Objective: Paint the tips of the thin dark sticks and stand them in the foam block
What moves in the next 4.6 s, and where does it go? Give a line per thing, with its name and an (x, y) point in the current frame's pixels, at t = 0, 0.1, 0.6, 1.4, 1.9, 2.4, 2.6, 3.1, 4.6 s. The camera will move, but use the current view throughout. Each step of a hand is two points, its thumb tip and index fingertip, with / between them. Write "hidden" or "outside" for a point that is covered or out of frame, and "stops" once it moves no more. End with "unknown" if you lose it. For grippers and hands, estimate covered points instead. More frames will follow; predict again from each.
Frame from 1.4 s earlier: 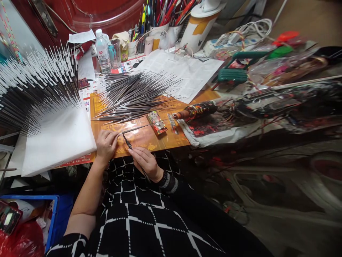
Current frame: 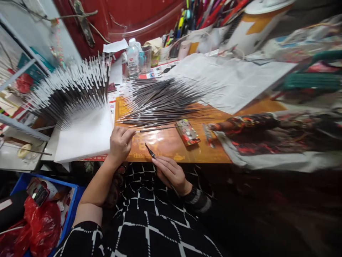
thin dark paintbrush: (161, 168) (161, 170) (159, 168) (171, 161) (195, 158) (242, 161) (238, 154) (209, 132) (194, 154)
thin dark stick: (158, 129) (145, 120) (69, 90) hidden hidden hidden hidden hidden hidden
thin dark stick: hidden hidden hidden hidden (149, 122) (142, 125) (155, 128) (158, 128) (161, 129)
small paint-stained block: (187, 133) (187, 133) (187, 133) (187, 133) (187, 133) (187, 133) (187, 133) (188, 124) (187, 129)
left hand: (131, 132)/(134, 131) (115, 120)/(118, 119) (80, 77)/(77, 80) (136, 126)/(139, 123) (134, 124)/(134, 125) (125, 129)/(127, 128) (134, 132)/(136, 131) (137, 133)/(139, 130) (141, 133)/(142, 132)
right hand: (157, 167)/(153, 160) (156, 167)/(153, 161) (155, 167)/(152, 161) (167, 161)/(166, 153) (190, 160)/(194, 150) (228, 160)/(238, 147) (226, 152)/(235, 139) (200, 136)/(207, 119) (188, 156)/(187, 145)

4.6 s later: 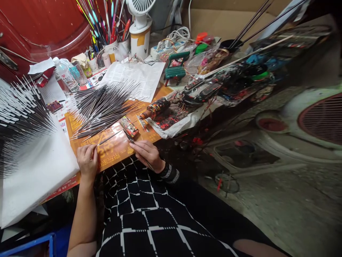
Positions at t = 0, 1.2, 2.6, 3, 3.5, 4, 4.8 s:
thin dark paintbrush: (138, 149) (137, 149) (117, 168) (116, 168) (117, 168) (117, 169) (122, 176)
thin dark stick: (111, 137) (111, 137) (113, 140) (113, 140) (113, 140) (113, 140) outside
left hand: (96, 148)/(97, 146) (96, 148)/(97, 146) (97, 150)/(99, 149) (97, 150)/(100, 149) (98, 150)/(100, 149) (97, 150)/(99, 149) outside
right hand: (136, 152)/(130, 145) (136, 151)/(129, 145) (118, 170)/(109, 165) (117, 169)/(107, 163) (117, 169)/(107, 163) (118, 169)/(108, 164) (119, 173)/(110, 173)

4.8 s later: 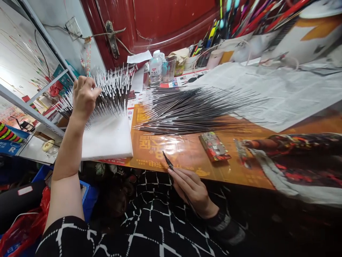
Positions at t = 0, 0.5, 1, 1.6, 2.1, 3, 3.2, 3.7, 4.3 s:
thin dark paintbrush: (180, 183) (179, 180) (183, 182) (185, 184) (183, 184) (182, 186) (183, 187) (190, 184) (256, 195)
thin dark stick: (90, 102) (98, 99) hidden hidden hidden hidden hidden hidden hidden
left hand: (98, 88)/(95, 90) (102, 90)/(103, 89) (152, 136)/(153, 137) (113, 118)/(114, 118) (115, 116)/(117, 118) (116, 117)/(119, 119) (115, 118)/(119, 119) (145, 136)/(147, 134) (152, 131)/(152, 132)
right hand: (174, 178)/(170, 171) (174, 178)/(169, 170) (178, 179)/(175, 171) (179, 180)/(176, 173) (178, 181)/(173, 174) (178, 182)/(173, 175) (178, 182)/(173, 175) (184, 180)/(181, 171) (237, 184)/(242, 171)

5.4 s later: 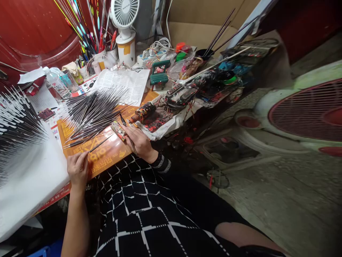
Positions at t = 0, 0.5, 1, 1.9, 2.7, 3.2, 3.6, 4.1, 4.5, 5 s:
thin dark paintbrush: (128, 134) (130, 135) (130, 136) (130, 156) (130, 158) (110, 173) (110, 173) (110, 173) (110, 175) (115, 182)
thin dark stick: (102, 143) (102, 143) (102, 144) (102, 144) (104, 144) (105, 146) (104, 147) (104, 147) (104, 147) (74, 152)
small paint-stained block: (119, 131) (119, 131) (120, 131) (125, 136) stops
left hand: (86, 156)/(88, 151) (86, 156)/(88, 151) (87, 156)/(90, 152) (89, 155)/(91, 153) (89, 155)/(91, 154) (90, 157)/(92, 156) (90, 157)/(92, 156) (90, 157)/(92, 156) (90, 157)/(92, 156) (42, 163)/(50, 161)
right hand: (127, 138)/(122, 126) (128, 138)/(123, 126) (128, 138)/(123, 127) (128, 156)/(121, 150) (127, 159)/(122, 153) (111, 175)/(102, 171) (110, 174)/(100, 170) (110, 174)/(100, 170) (110, 175)/(101, 171) (113, 178)/(104, 179)

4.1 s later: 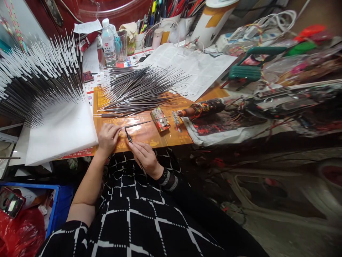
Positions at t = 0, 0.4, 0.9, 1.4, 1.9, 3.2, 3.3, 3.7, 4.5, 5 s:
thin dark paintbrush: (137, 151) (137, 153) (139, 161) (139, 162) (139, 161) (141, 164) stops
thin dark stick: (139, 124) (139, 124) (114, 116) (2, 96) (19, 99) hidden hidden hidden hidden hidden
left hand: (121, 129)/(122, 129) (121, 129)/(122, 129) (82, 114)/(87, 115) (3, 68)/outside (23, 77)/(18, 83) (19, 193)/outside (20, 192)/(1, 207) (19, 192)/(4, 200) (17, 191)/outside outside
right hand: (134, 152)/(129, 144) (134, 153)/(130, 146) (135, 157)/(131, 154) (135, 158)/(131, 155) (136, 160)/(131, 157) (140, 163)/(133, 159) (140, 163)/(133, 159) (140, 162)/(134, 159) (137, 161)/(133, 159) (137, 161)/(133, 159)

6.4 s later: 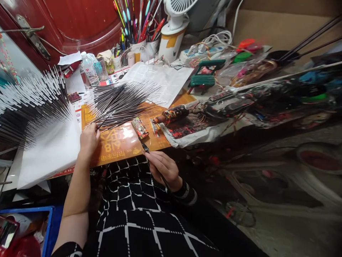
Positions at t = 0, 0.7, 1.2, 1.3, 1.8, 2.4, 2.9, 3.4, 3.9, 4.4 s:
thin dark paintbrush: (155, 163) (150, 132) (152, 131) (153, 132) (128, 162) (122, 162) (122, 163) (122, 163) (122, 163) (224, 155)
thin dark stick: (106, 119) (121, 133) (120, 133) (120, 133) (122, 135) (122, 137) (121, 137) (121, 137) (122, 136) (119, 132)
left hand: (98, 131)/(101, 130) (110, 139)/(112, 135) (104, 141)/(105, 137) (104, 141)/(105, 138) (106, 142)/(107, 141) (106, 143)/(108, 142) (106, 143)/(108, 143) (106, 143)/(108, 143) (106, 142)/(107, 142) (104, 140)/(105, 138)
right hand: (150, 162)/(146, 154) (147, 136)/(145, 122) (148, 135)/(148, 121) (149, 135)/(149, 121) (127, 162)/(121, 155) (121, 164)/(113, 157) (121, 164)/(114, 157) (120, 164)/(113, 157) (121, 165)/(114, 158) (213, 149)/(211, 138)

